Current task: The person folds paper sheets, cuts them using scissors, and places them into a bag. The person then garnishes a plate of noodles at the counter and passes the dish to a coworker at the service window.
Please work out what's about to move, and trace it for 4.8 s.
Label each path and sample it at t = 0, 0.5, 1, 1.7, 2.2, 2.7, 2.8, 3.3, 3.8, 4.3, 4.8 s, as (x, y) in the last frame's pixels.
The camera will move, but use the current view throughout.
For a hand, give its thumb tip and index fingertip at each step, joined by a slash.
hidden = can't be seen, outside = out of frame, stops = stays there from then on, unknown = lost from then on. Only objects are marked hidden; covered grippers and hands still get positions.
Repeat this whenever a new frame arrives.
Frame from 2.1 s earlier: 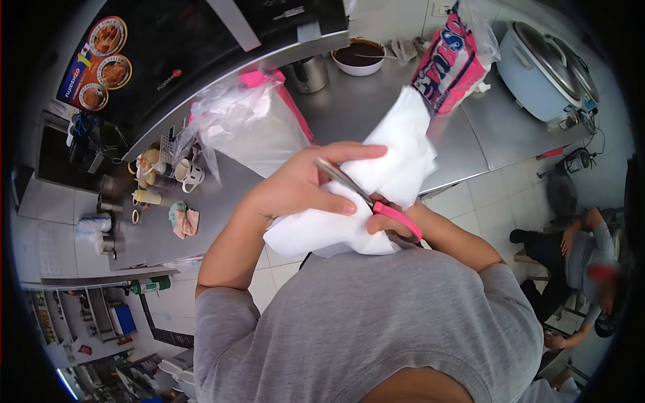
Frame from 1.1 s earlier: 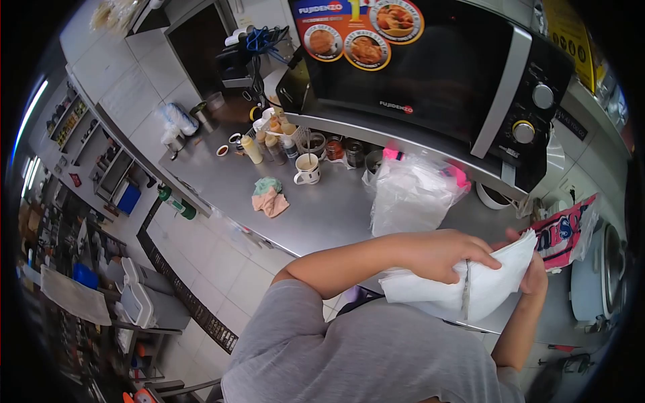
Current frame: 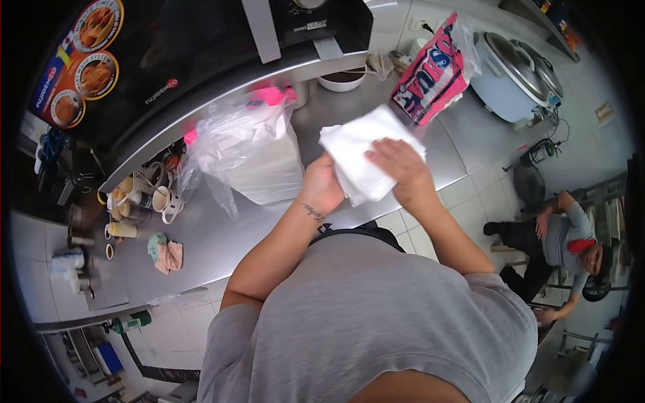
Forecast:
stack of white paper sheets: (371, 153) (358, 159) (344, 184) (350, 189) (350, 180) (346, 218) (413, 119) (420, 141) (487, 89) (452, 29) (438, 44)
left hand: (337, 146)/(355, 142) (351, 164)/(345, 145) (330, 192)/(327, 175) (341, 188)/(341, 185) (342, 192)/(334, 172) (332, 179)/(329, 168) (330, 177)/(330, 165) (368, 113)/(401, 125) (478, 89)/(463, 68) (449, 33)/(439, 17) (465, 37)/(469, 18)
right hand: (398, 172)/(372, 154) (375, 191)/(376, 138) (361, 190)/(361, 176) (380, 167)/(360, 177) (365, 184)/(361, 170) (380, 185)/(374, 172) (390, 173)/(384, 159) (433, 141)/(427, 129) (496, 99)/(492, 85) (463, 41)/(461, 35) (442, 50)/(432, 49)

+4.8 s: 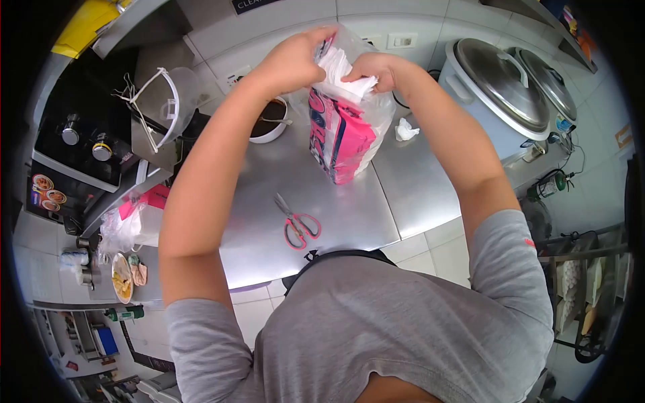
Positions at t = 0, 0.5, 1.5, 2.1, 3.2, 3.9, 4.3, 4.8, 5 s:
pink and blue printed plastic bag: (345, 123) (344, 124) (287, 144) stops
white mug: (136, 237) (136, 237) (136, 237) (136, 237) (152, 231) (158, 226) stops
left hand: (317, 72)/(337, 32) (313, 77)/(333, 34) (214, 288)/(216, 271) (152, 365)/(148, 359) (108, 285)/(112, 284) (113, 277)/(115, 274) (104, 257)/(97, 246) (110, 248)/(106, 240) (105, 256)/(100, 248)
right hand: (343, 86)/(340, 84) (333, 96)/(326, 85) (306, 85)/(325, 58) (139, 295)/(139, 285) (151, 240)/(154, 249) (120, 199)/(123, 196) (123, 186)/(128, 184) (135, 188)/(138, 186) (135, 189)/(138, 190)

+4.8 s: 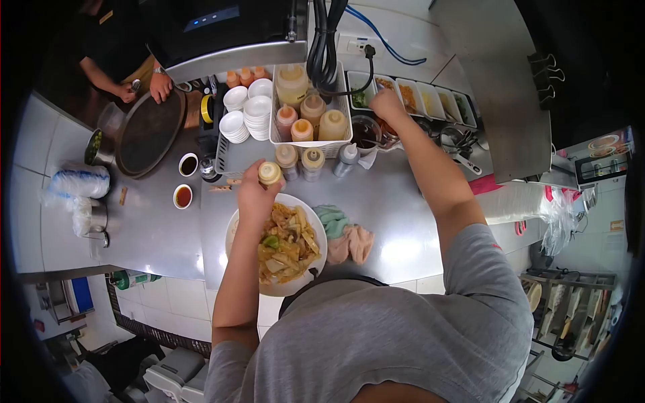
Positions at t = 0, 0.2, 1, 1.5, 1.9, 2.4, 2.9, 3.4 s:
white plate of noodles: (279, 245) (279, 245) (275, 247) (275, 244) (232, 265) (155, 257) (130, 238) (130, 238)
metal spoon: hidden (384, 92) (323, 220) (396, 122) (387, 94) hidden hidden hidden
green leafy garnish: hidden hidden (292, 227) (271, 243) (222, 266) (146, 252) (122, 232) (122, 232)
left hand: (280, 185)/(261, 162) (258, 199)/(235, 176) (240, 278)/(236, 270) (272, 289)/(269, 272) (242, 306)/(236, 289) (166, 284)/(163, 267) (169, 274)/(179, 266) (171, 279)/(176, 265)
right hand: (375, 102)/(376, 103) (379, 104)/(381, 109) (343, 227)/(343, 223) (403, 141)/(398, 143) (380, 105)/(384, 105) (308, 82)/(316, 78) unknown

